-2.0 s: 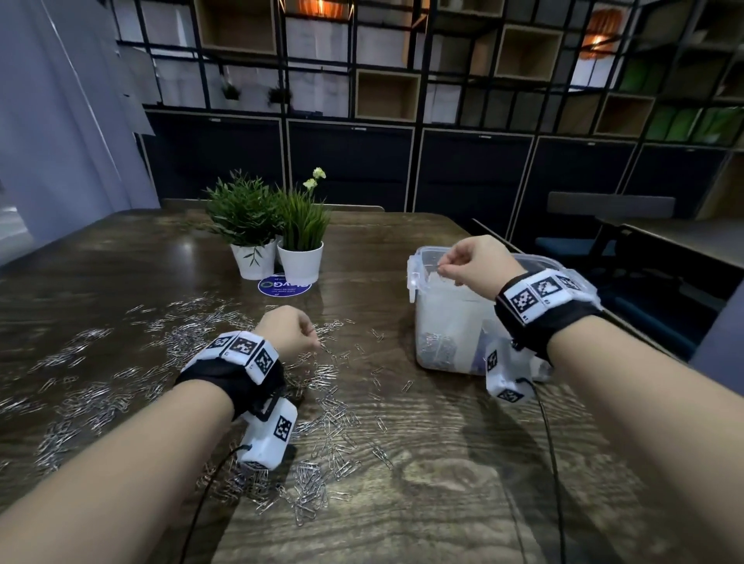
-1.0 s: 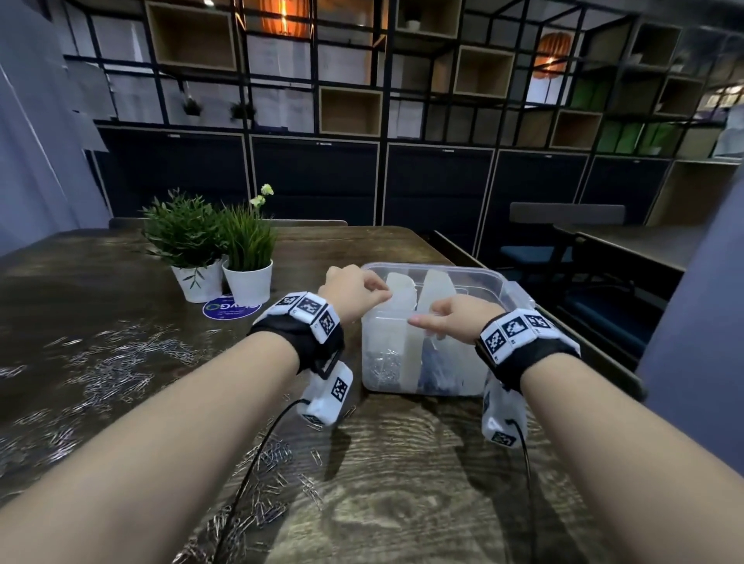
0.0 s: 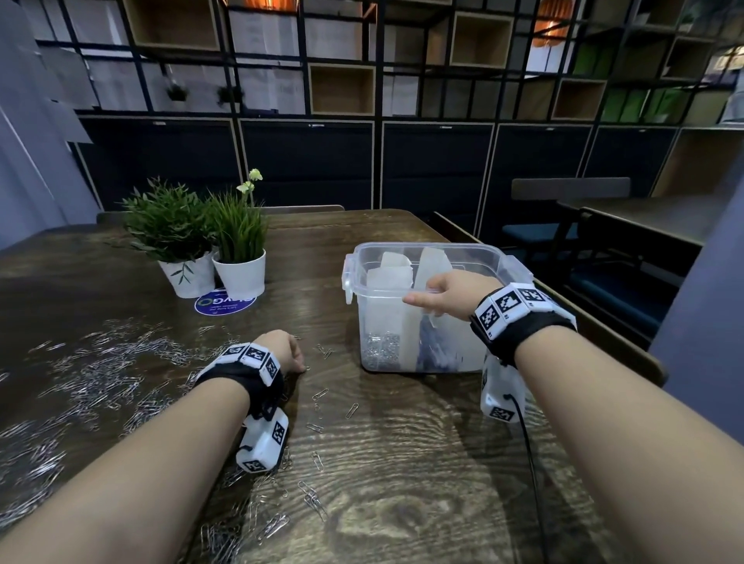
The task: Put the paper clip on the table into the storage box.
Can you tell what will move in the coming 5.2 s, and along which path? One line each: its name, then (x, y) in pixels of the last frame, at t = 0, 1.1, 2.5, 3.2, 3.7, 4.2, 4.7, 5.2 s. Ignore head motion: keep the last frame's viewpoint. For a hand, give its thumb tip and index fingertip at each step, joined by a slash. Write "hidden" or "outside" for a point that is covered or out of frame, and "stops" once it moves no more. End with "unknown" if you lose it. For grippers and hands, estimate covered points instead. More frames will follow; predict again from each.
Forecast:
silver paper clip: hidden hidden hidden hidden hidden (321, 435) (328, 418) (359, 411)
left hand: (304, 369)/(299, 366) (328, 352)/(326, 353) (325, 403)/(322, 403) (374, 276)/(375, 287) (321, 441)/(310, 401) (318, 439)/(314, 427) (325, 415)/(322, 417) (356, 409)/(349, 408)
right hand: (403, 294)/(430, 311) (400, 283)/(425, 300) (393, 308)/(425, 324) stops

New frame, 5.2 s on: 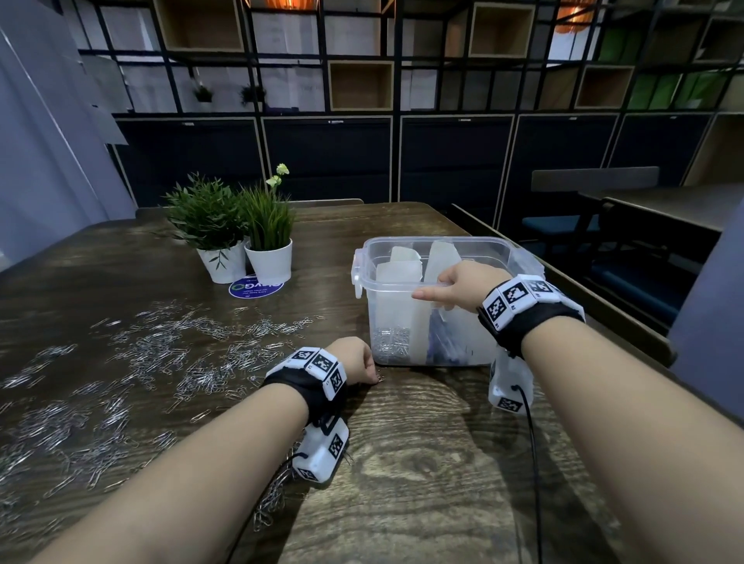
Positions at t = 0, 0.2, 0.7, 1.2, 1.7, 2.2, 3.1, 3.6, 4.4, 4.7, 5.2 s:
silver paper clip: (380, 379) (381, 379) (381, 374) (377, 380) (359, 388) hidden hidden hidden hidden hidden hidden
left hand: (377, 378)/(371, 376) (378, 379)/(367, 365) (379, 372)/(365, 367) (372, 380)/(368, 377) (352, 389)/(346, 387) (328, 446)/(344, 421) (344, 363)/(336, 367) (372, 264)/(374, 260) (235, 450)/(222, 417) (233, 441)/(219, 427) (228, 426)/(217, 423)
right hand: (411, 290)/(445, 303) (411, 290)/(444, 302) (411, 289)/(441, 303) (412, 290)/(445, 305) (407, 296)/(441, 310) (401, 303)/(437, 317) (400, 305)/(434, 319) (399, 306)/(436, 322) (283, 444)/(283, 375) (284, 448)/(282, 411) (292, 431)/(303, 420)

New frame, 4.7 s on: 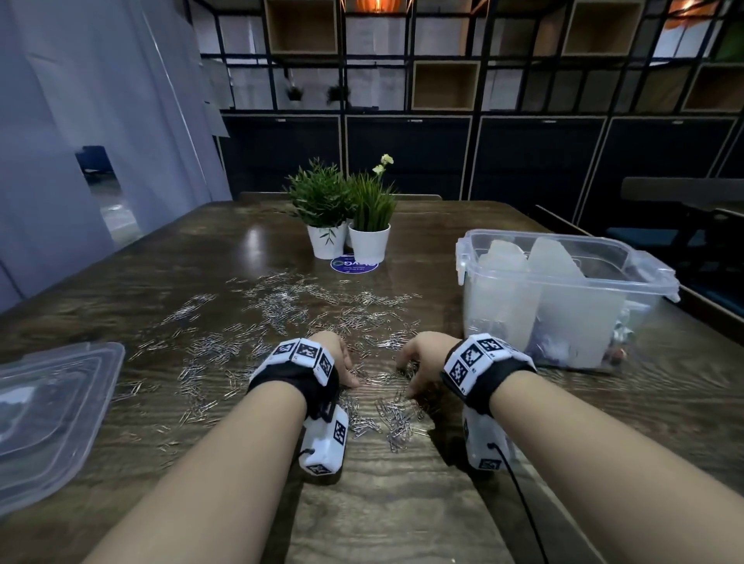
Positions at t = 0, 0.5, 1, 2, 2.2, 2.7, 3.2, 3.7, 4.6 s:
left hand: (358, 384)/(344, 371) (352, 371)/(339, 369) (352, 356)/(337, 356) (495, 252)/(496, 258) (483, 245)/(488, 258) (396, 372)/(376, 334) (380, 390)/(367, 353) (386, 377)/(380, 367) (373, 367)/(360, 365)
right hand: (405, 395)/(398, 366) (407, 384)/(414, 378) (442, 269)/(447, 268) (511, 283)/(552, 288) (510, 283)/(553, 287) (498, 275)/(520, 263) (437, 398)/(427, 361) (436, 384)/(439, 379) (444, 338)/(443, 338)

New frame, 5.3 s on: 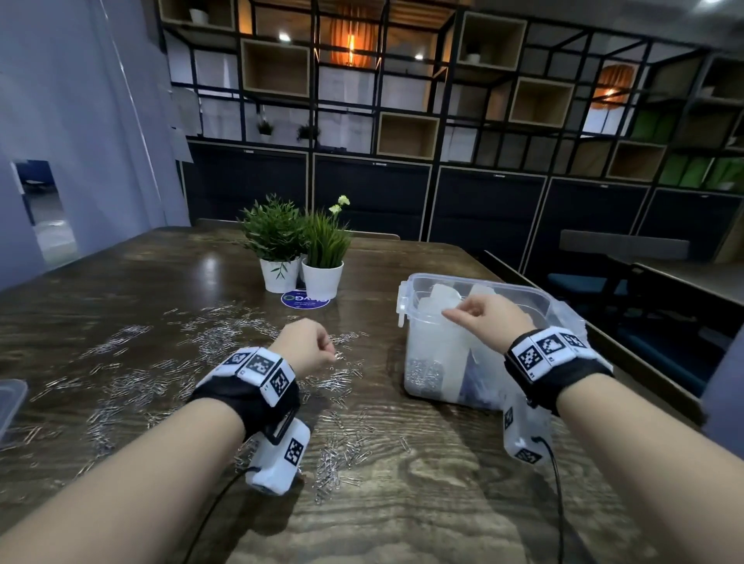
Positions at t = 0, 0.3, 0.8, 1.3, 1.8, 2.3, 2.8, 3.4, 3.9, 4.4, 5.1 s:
silver paper clip: (338, 356) (426, 280) hidden hidden hidden hidden hidden hidden hidden hidden hidden
left hand: (336, 356)/(330, 359) (422, 284)/(421, 286) (374, 333)/(364, 330) (352, 460)/(346, 428) (347, 438)/(342, 435) (368, 388)/(359, 387) (420, 290)/(423, 298) (408, 387)/(401, 378) (346, 383)/(340, 377) (347, 381)/(346, 373) (349, 368)/(342, 365)
right hand: (442, 310)/(454, 319) (445, 318)/(455, 323) (445, 333)/(454, 319) (408, 444)/(412, 425) (396, 434)/(414, 441) (433, 299)/(432, 302) (449, 311)/(479, 333) (456, 299)/(486, 323) (439, 315)/(475, 335) (429, 315)/(460, 335) (431, 321)/(466, 337)

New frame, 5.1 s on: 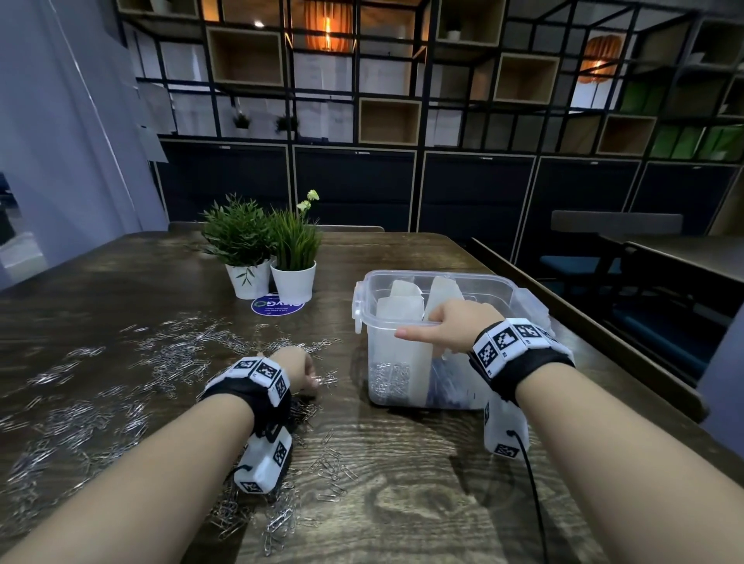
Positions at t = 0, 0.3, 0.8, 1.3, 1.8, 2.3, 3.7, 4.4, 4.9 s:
silver paper clip: (317, 381) (334, 288) hidden hidden hidden hidden hidden hidden hidden
left hand: (316, 383)/(309, 380) (332, 293)/(327, 299) (370, 280)/(376, 289) (294, 420)/(284, 386) (297, 398)/(292, 398) (357, 277)/(356, 283) (313, 404)/(310, 394) (308, 395)/(306, 397) (302, 397)/(308, 399)

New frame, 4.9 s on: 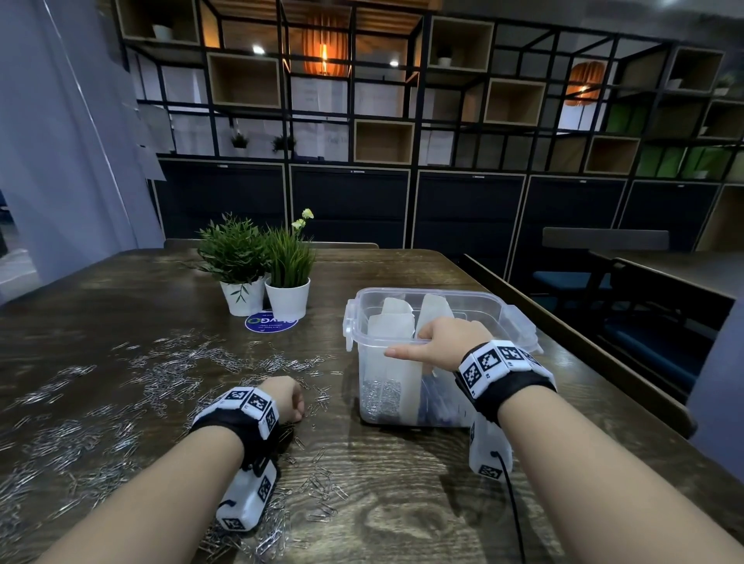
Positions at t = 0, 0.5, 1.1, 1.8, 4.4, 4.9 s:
left hand: (294, 415)/(299, 417) (351, 295)/(353, 294) (297, 374)/(290, 358) (284, 416)/(274, 414) unknown
right hand: (385, 349)/(431, 358) (383, 349)/(431, 358) (385, 350)/(424, 361) (385, 350)/(430, 358) (377, 323)/(416, 329) (378, 322)/(416, 333)

